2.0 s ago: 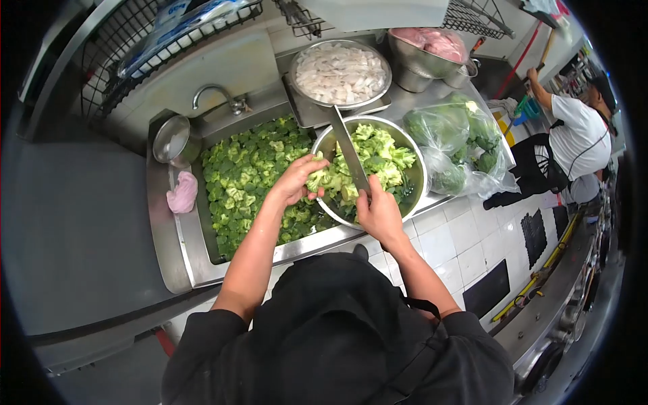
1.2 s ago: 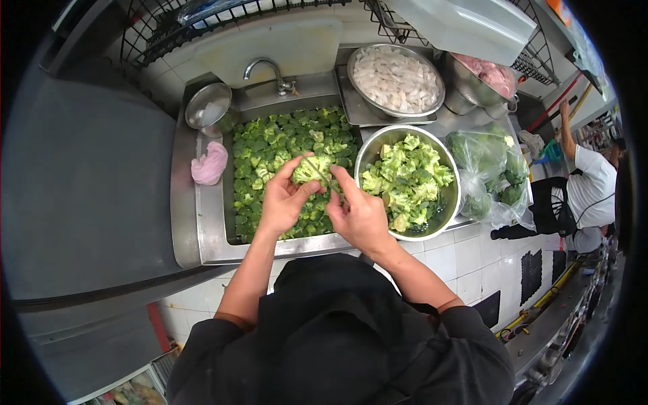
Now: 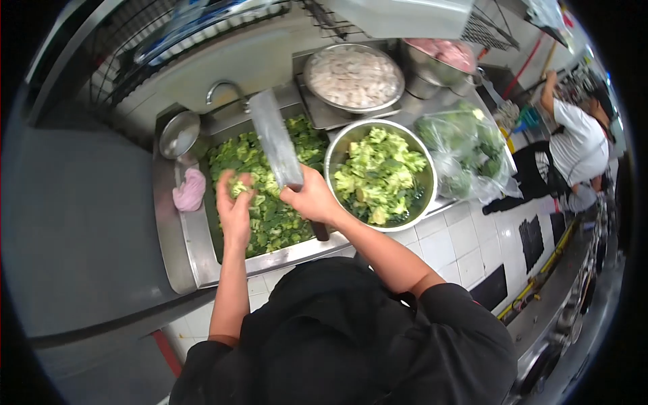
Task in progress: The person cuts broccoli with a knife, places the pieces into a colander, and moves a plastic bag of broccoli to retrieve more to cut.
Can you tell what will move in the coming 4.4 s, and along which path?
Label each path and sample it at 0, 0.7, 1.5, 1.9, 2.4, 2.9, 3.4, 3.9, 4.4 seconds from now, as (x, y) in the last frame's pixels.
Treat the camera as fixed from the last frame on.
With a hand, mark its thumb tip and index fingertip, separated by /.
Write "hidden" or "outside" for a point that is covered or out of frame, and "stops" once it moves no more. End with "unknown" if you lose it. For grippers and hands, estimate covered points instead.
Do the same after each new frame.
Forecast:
steel cleaver: (276, 144) (430, 176) (422, 171) (458, 182) (488, 226) (489, 249) (451, 183) (347, 145) (267, 137)
small broccoli floret: hidden (373, 154) (354, 159) hidden hidden hidden hidden hidden hidden
whole broccoli head: hidden hidden hidden hidden (475, 160) (487, 155) (348, 153) (318, 186) (272, 183)
left hand: (248, 186)/(234, 167) (381, 159)/(375, 147) (362, 159)/(346, 150) (420, 185)/(415, 174) (473, 160)/(480, 158) (481, 155)/(492, 144) (321, 144)/(345, 137) (281, 166)/(312, 160) (249, 159)/(265, 155)
right hand: (284, 190)/(285, 177) (429, 215)/(432, 204) (426, 210)/(429, 202) (453, 213)/(453, 206) (477, 246)/(477, 244) (476, 265)/(477, 262) (446, 216)/(446, 208) (370, 201)/(366, 176) (292, 183)/(290, 160)

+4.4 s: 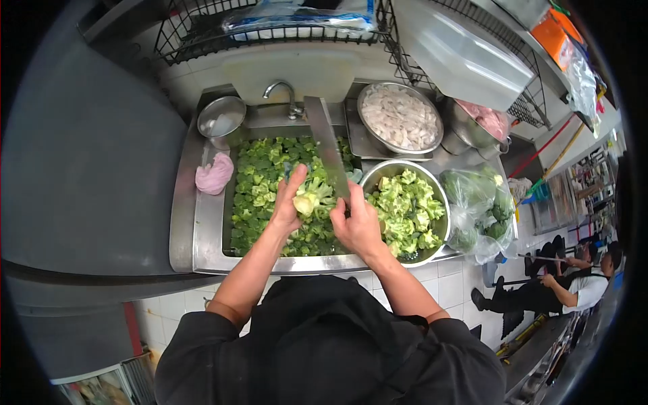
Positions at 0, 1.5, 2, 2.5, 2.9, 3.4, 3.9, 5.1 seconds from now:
steel cleaver: (328, 150) (314, 121) (304, 125) (319, 154) (301, 146) (284, 152) (314, 133) (370, 151)
whole broccoli head: (315, 192) (287, 176) (287, 183) (279, 197) (297, 188) (296, 191) (296, 191) (276, 191)
left hand: (303, 164)/(315, 165) (249, 166)/(281, 148) (253, 169)/(285, 153) (251, 181)/(278, 176) (273, 158)/(297, 156) (281, 156)/(298, 158) (276, 162)/(297, 161) (251, 160)/(281, 160)
right hand: (338, 199)/(343, 177) (316, 192)/(325, 166) (315, 184)/(319, 161) (328, 208)/(330, 186) (317, 206)/(321, 184) (322, 208)/(319, 185) (325, 192)/(328, 170) (330, 217)/(336, 195)

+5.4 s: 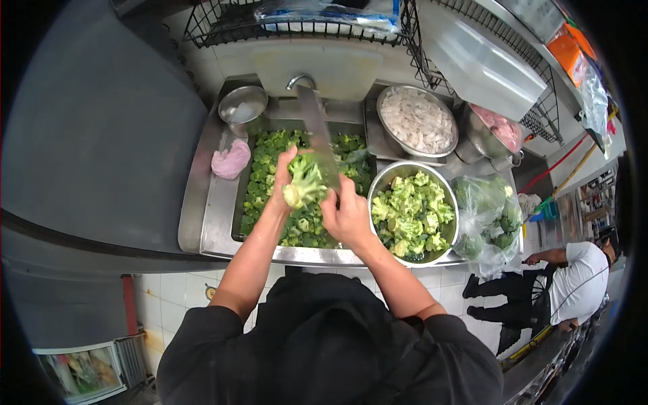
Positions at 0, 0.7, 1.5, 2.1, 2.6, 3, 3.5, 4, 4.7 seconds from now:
steel cleaver: (318, 137) (343, 122) (391, 138) (354, 147) (426, 132) (392, 129) (391, 136) (376, 151) (398, 198)
whole broccoli head: (306, 181) (304, 184) (278, 181) (315, 186) (319, 187) (314, 188) (314, 191) (306, 183) (396, 180)
left hand: (287, 142)/(317, 148) (283, 148)/(316, 152) (262, 147)/(304, 152) (302, 149)/(322, 153) (315, 142)/(332, 162) (309, 151)/(328, 167) (300, 166)/(323, 164) (289, 166)/(309, 162) (383, 165)/(384, 170)
right hand: (327, 190)/(333, 171) (343, 182)/(349, 164) (362, 200)/(373, 180) (347, 208)/(349, 194) (370, 203)/(379, 182) (368, 199)/(380, 178) (370, 197)/(381, 183) (373, 198)/(379, 188) (413, 243)/(416, 232)

